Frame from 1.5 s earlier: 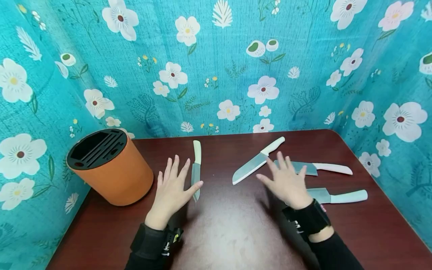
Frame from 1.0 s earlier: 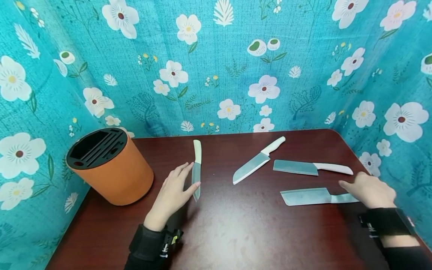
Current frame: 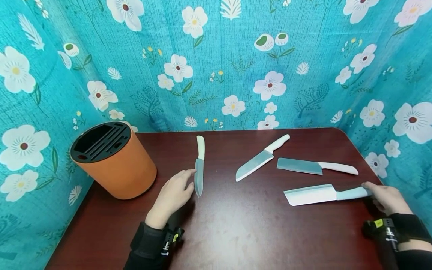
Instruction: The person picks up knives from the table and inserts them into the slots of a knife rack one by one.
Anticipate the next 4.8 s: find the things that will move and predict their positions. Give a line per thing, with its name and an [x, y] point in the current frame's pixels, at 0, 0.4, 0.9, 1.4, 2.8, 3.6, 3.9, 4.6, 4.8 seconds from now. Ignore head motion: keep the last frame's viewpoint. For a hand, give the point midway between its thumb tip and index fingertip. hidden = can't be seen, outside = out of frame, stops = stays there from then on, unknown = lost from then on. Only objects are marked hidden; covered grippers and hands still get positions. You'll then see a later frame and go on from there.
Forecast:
cleaver with light blue handle: [329, 194] [331, 177] [303, 162] [260, 172] [123, 96] [55, 89] [55, 89] [87, 112] [96, 122]
left hand: [190, 176] [189, 174] [199, 157] [236, 153] [106, 65] [18, 56] [16, 58] [65, 85] [77, 99]
right hand: [360, 190] [361, 153] [315, 133] [260, 148] [267, 165] [274, 174] [274, 175] stops

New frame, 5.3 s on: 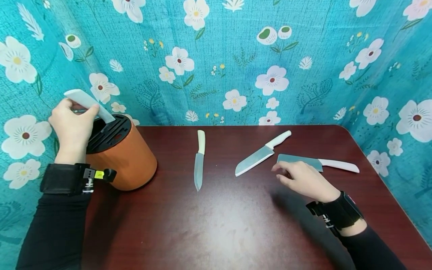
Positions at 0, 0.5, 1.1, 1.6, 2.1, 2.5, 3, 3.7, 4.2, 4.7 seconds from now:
cleaver with pale pink handle: [318, 164] [318, 164] [318, 164] [318, 161] [318, 162] [317, 162] [314, 162] [314, 161] [307, 142] [268, 159]
left hand: [87, 104] [97, 93] [187, 164] [198, 180] [197, 182] [199, 184] [200, 184] [198, 185] [191, 170] [229, 154]
right hand: [271, 174] [292, 161] [346, 158] [351, 169] [352, 164] [345, 166] [344, 166] [343, 160] [341, 122] [274, 131]

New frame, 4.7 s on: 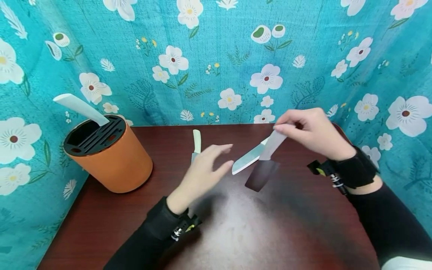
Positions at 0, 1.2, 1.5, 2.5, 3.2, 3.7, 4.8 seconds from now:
cleaver with pale pink handle: [268, 158] [135, 103] [45, 90] hidden [70, 130] stops
left hand: [226, 153] [125, 88] outside unknown
right hand: [270, 129] [249, 174] [256, 183] [264, 182] [262, 183] [262, 185] [279, 142]

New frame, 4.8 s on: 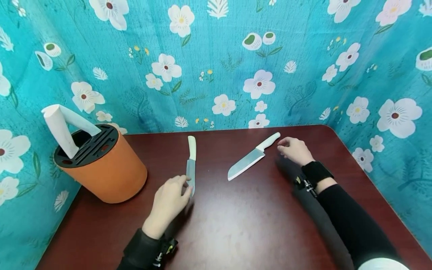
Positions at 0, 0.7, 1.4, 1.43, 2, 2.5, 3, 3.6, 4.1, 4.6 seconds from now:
santoku knife with white handle: [254, 156] [254, 158] [253, 146] [253, 144] [226, 162] [221, 165] [141, 116] [38, 93] [45, 103] [86, 111]
left hand: [186, 184] [188, 187] [178, 166] [178, 164] [216, 153] [219, 160] [132, 107] outside [9, 86] [73, 97]
right hand: [273, 146] [271, 136] [265, 120] [263, 118] [218, 141] [217, 153] [241, 170] [247, 183] stops

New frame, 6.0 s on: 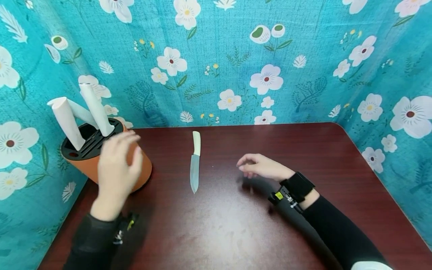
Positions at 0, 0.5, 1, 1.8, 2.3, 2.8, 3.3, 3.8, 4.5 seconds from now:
small knife with pale green handle: [195, 160] [195, 160] [195, 162] [205, 152] [207, 150] [204, 156] [119, 120] [96, 128] [70, 138]
left hand: [131, 141] [167, 182] [178, 191] [175, 176] [191, 137] [197, 140] [89, 96] unknown
right hand: [234, 167] [206, 146] [194, 147] [199, 137] [202, 144] [203, 153] [224, 168] [235, 183] [235, 185]

